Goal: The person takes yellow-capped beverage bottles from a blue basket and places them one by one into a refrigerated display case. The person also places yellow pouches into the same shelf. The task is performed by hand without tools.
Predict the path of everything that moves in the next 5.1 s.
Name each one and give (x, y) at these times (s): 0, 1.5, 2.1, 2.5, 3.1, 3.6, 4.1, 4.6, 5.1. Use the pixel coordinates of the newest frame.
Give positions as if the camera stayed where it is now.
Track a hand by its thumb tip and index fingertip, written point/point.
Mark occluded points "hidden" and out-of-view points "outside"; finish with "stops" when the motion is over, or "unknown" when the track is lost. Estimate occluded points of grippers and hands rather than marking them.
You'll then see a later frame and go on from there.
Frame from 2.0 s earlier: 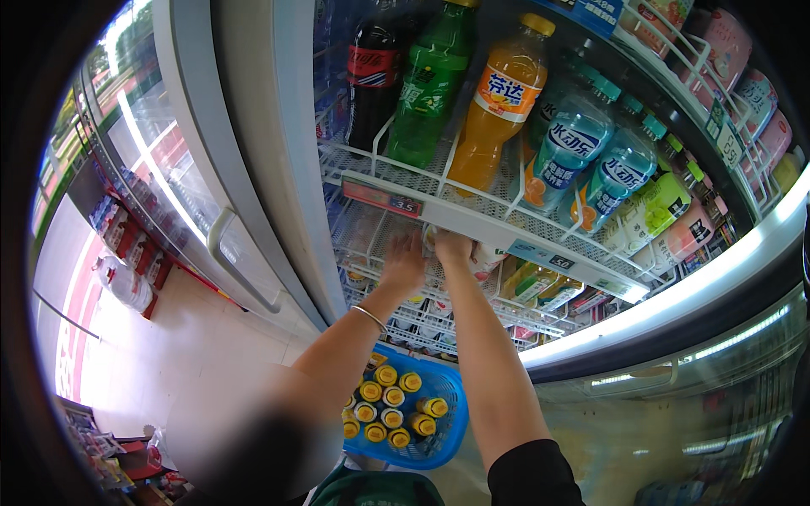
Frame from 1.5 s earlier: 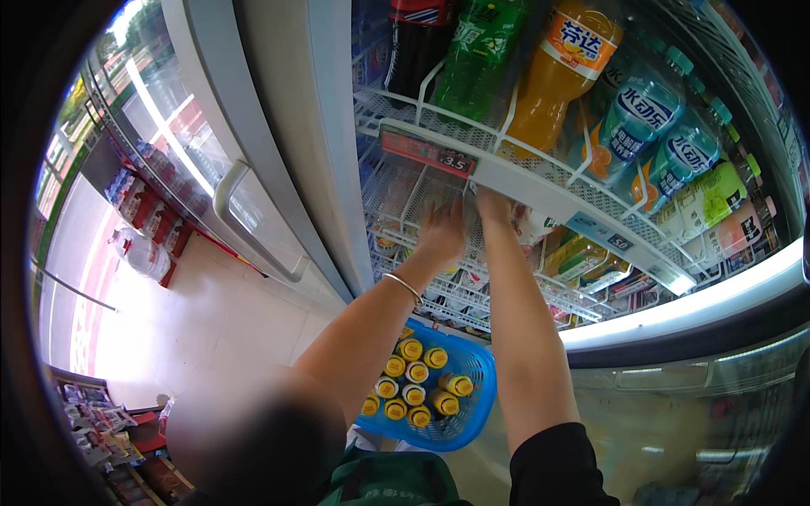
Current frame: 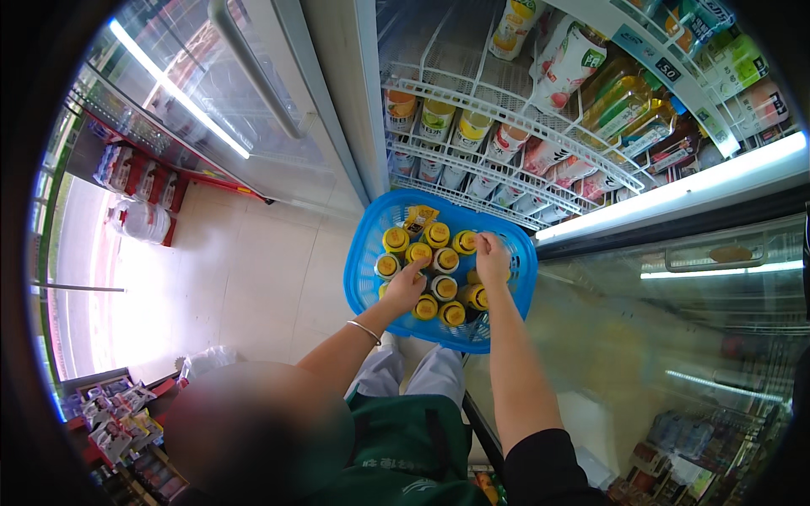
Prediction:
white bottle with yellow fruit label: (443, 287) (510, 163) (526, 65) (514, 56) (516, 47) (516, 32) stops
white bottle with pink peach label: (445, 261) (445, 261) (445, 261) (445, 261) (445, 261) (445, 261) (442, 269) (494, 235) (526, 169)
left hand: (424, 279)/(425, 260) (498, 226)/(486, 186) (475, 124)/(466, 75) unknown
right hand: (470, 238)/(472, 237) (540, 150)/(560, 107) (496, 86)/(529, 61) (490, 68)/(517, 65) (497, 61)/(528, 54) (467, 270)/(481, 245) (440, 277)/(445, 261) (516, 203)/(533, 190) (494, 202)/(517, 176)

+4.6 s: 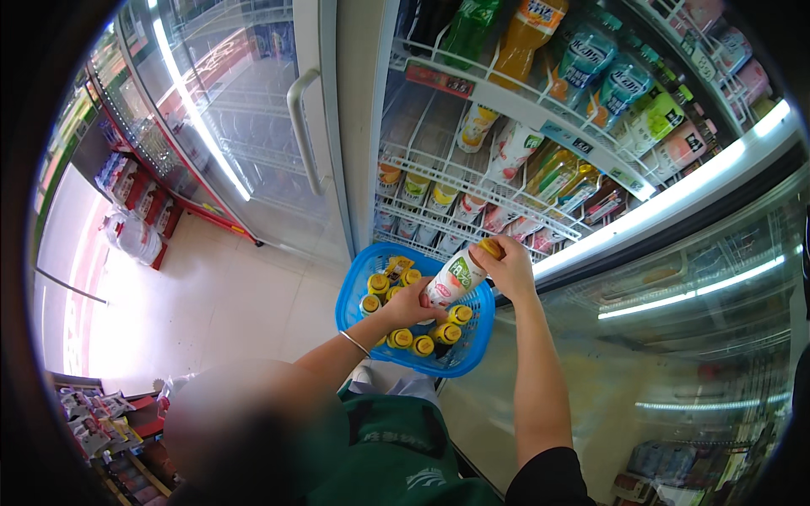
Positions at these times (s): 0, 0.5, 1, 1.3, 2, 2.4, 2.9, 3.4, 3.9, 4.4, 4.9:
white bottle with pink peach label: (457, 276) (480, 227) (487, 218) (533, 203) (531, 192) (526, 181) (514, 162) (518, 156) stops
white bottle with yellow fruit label: (391, 319) (391, 319) (391, 319) (391, 319) (391, 319) (391, 319) (391, 319) (391, 319) (388, 320) (428, 285) (445, 218)
left hand: (444, 315)/(438, 286) (467, 266)/(452, 227) (471, 262)/(463, 228) (490, 200)/(487, 178) (515, 166)/(506, 155) (505, 153)/(502, 149) (481, 174)/(493, 162) (405, 265)/(405, 247) (377, 327)/(377, 320) (395, 288)/(402, 287) (449, 264)/(434, 231)
right hand: (472, 252)/(486, 243) (456, 251)/(474, 233) (464, 242)/(480, 224) (505, 218)/(515, 210) (503, 203)/(515, 197) (500, 191)/(522, 180) (499, 177)/(528, 170) (438, 279)/(444, 270) (388, 328)/(388, 311) (454, 255)/(460, 245) (460, 232)/(477, 204)

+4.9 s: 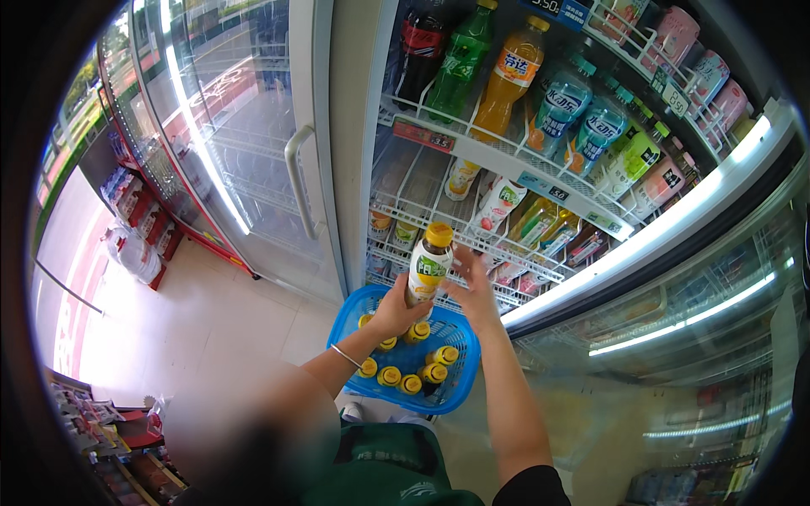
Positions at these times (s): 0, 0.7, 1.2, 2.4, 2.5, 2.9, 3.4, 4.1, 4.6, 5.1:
white bottle with yellow fruit label: (429, 264) (457, 187) (466, 183) (460, 184) (460, 184) (460, 184) (460, 184) (460, 184) (465, 195) hidden
white bottle with yellow fruit label: hidden hidden hidden (360, 345) (363, 344) (401, 313) (452, 250) (486, 226) (487, 226) (470, 200)
left hand: (433, 307)/(420, 276) (435, 248)/(427, 207) (433, 247)/(430, 207) (353, 346)/(352, 344) (351, 345)/(350, 345) (374, 323)/(378, 317) (452, 291)/(441, 262) (460, 207)/(446, 186) (465, 194)/(458, 179) (442, 180)/(439, 170)
right hand: (442, 278)/(459, 251) (445, 204)/(472, 189) (447, 200)/(476, 191) (362, 352)/(363, 337) (368, 350)/(369, 335) (422, 285)/(428, 266) (436, 278)/(463, 253) (460, 241)/(477, 228) (462, 238)/(476, 230) (453, 217)/(482, 192)

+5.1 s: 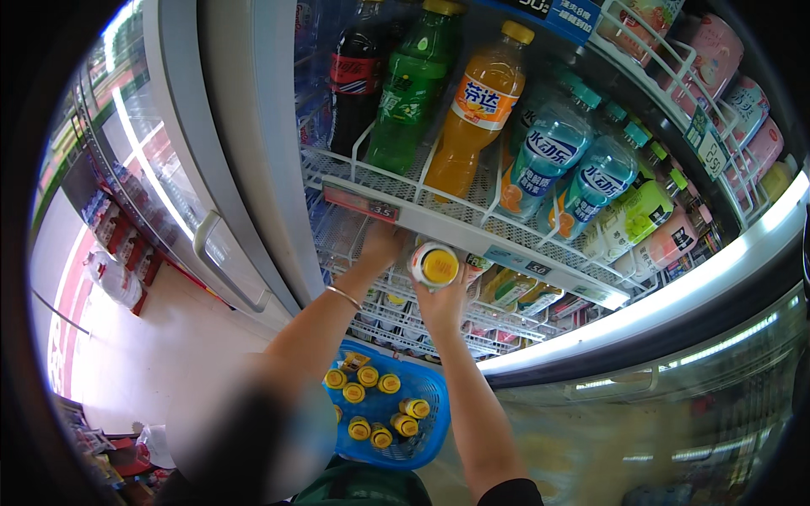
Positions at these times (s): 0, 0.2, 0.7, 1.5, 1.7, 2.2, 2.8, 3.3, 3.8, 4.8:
white bottle with yellow fruit label: (434, 264) (430, 252) (429, 246) (421, 251) stops
yellow tea bottle: (353, 392) (353, 392) (353, 392) (351, 394) (352, 400) (374, 396) (362, 337) (364, 267) (363, 227) (382, 221)
left hand: (409, 228)/(406, 214) (408, 250)/(413, 239) (407, 257)/(407, 235) (337, 415)/(334, 405) (333, 414)/(331, 404) (363, 408)/(365, 375) (377, 363)/(365, 334) (368, 279)/(355, 240) (367, 286)/(356, 243) (362, 376)/(359, 350)
right hand: (417, 279)/(451, 250) (416, 271)/(453, 249) (412, 269)/(459, 252) (352, 400)/(359, 381) (358, 399)/(366, 383) (400, 352)/(410, 336) (361, 351)/(392, 305) (363, 270)/(395, 240) (385, 204)/(402, 193) (396, 368)/(406, 353)

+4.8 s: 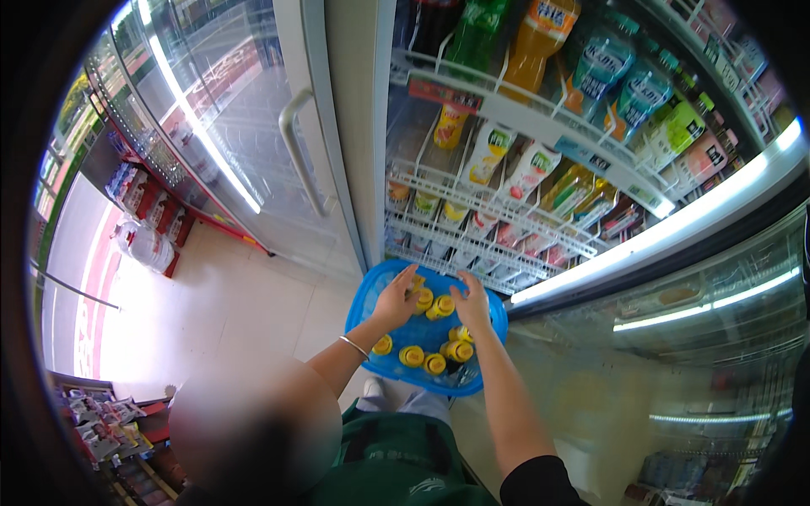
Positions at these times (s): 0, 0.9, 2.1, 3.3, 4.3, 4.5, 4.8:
yellow tea bottle: (411, 357) (414, 347) (444, 182) (416, 118) stops
yellow tea bottle: (457, 350) (457, 350) (457, 350) (457, 350) (453, 350) (453, 344) (463, 305)
left hand: (420, 291)/(417, 264) (382, 339)/(384, 333) (429, 201)/(418, 155) (416, 202)/(409, 165) (417, 361)/(414, 352) (416, 358)/(413, 349) (429, 337)/(426, 304)
right hand: (452, 285)/(462, 269) (417, 350)/(426, 333) (424, 192)/(450, 158) (404, 113)/(416, 107) (455, 360)/(462, 344) (457, 346)/(464, 331) (494, 287)/(501, 272)

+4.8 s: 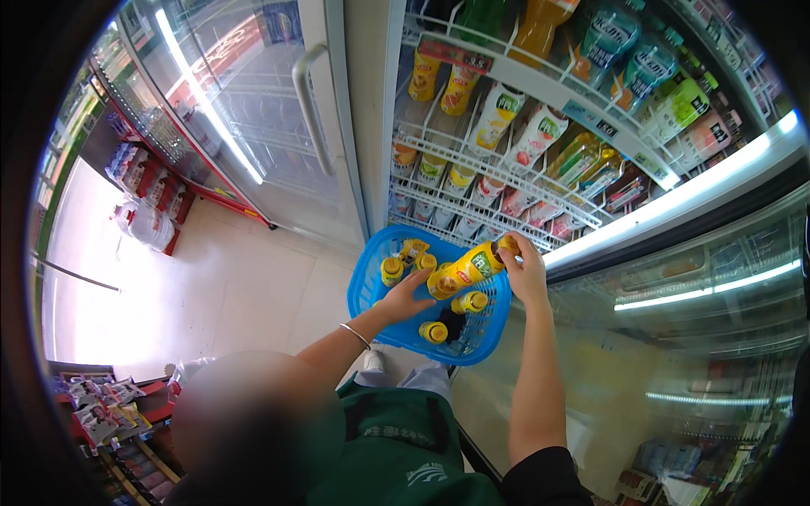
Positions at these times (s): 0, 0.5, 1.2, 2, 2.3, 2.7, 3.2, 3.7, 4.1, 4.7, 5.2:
yellow tea bottle: (468, 268) (457, 203) (442, 109) (411, 99) (411, 94) (416, 86) stops
yellow tea bottle: (433, 331) (433, 331) (433, 331) (433, 331) (433, 331) (433, 331) (431, 332) (458, 283) (457, 237) (472, 172) (437, 105)
left hand: (433, 302)/(430, 269) (459, 260)/(451, 228) (434, 170)/(411, 124) (422, 174)/(415, 133) (423, 169)/(414, 134) (432, 292)/(432, 264) (425, 343)/(419, 327) (426, 268)/(438, 278) (464, 270)/(451, 252) (443, 183)/(446, 185) (414, 146)/(401, 118)
right hand: (500, 250)/(507, 236) (458, 234)/(469, 203) (429, 125)/(447, 102) (404, 106)/(430, 90) (404, 118)/(434, 90) (461, 291)/(475, 272) (428, 341)/(434, 320) (486, 260)/(488, 254) (492, 191)/(491, 205) (444, 205)/(453, 185) (414, 117)/(436, 100)

